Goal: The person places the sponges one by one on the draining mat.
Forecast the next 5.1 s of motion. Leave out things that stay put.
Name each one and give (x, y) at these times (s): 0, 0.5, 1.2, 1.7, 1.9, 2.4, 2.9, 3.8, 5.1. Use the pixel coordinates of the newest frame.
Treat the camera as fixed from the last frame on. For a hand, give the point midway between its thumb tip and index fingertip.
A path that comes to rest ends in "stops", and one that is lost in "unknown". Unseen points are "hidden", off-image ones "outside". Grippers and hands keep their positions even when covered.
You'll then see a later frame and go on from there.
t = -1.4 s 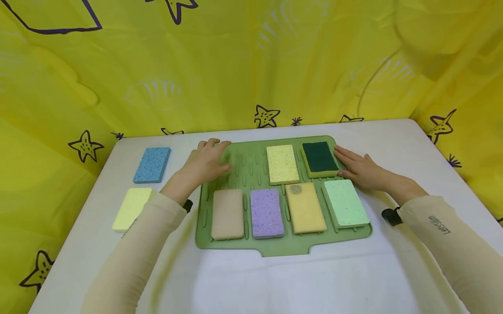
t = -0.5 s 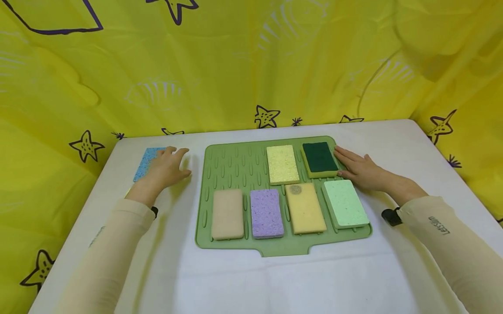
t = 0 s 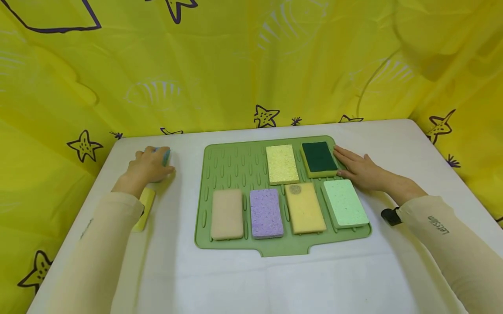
blue sponge: (153, 164) (154, 165) (154, 165) (154, 166) (155, 166) (157, 165) (168, 163) (201, 159) (243, 163)
left hand: (174, 158) (171, 156) (169, 156) (168, 156) (169, 156) (169, 153) (181, 150) (213, 144) (258, 149)

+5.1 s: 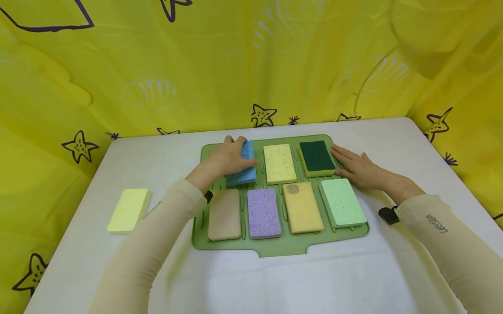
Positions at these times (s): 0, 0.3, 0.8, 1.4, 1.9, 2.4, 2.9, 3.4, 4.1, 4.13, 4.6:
left hand: (255, 149) (259, 150) (262, 155) (261, 156) (260, 153) (246, 148) (220, 147) (201, 159) (164, 175) (162, 176) (148, 190)

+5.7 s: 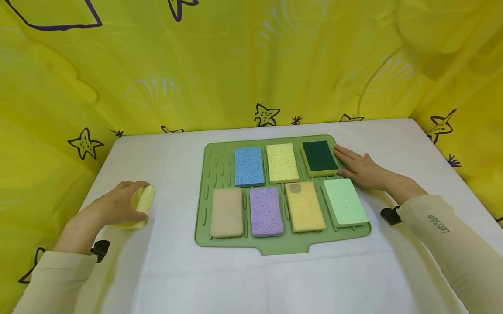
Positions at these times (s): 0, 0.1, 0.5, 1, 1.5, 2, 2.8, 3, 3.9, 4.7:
smooth pale yellow sponge: (134, 208) (135, 208) (136, 206) (140, 202) (150, 194) (165, 184) (194, 174) (199, 172) (214, 166) (215, 166)
left hand: (151, 201) (151, 201) (150, 198) (153, 193) (163, 185) (177, 175) (205, 166) (211, 163) (227, 158) (228, 158)

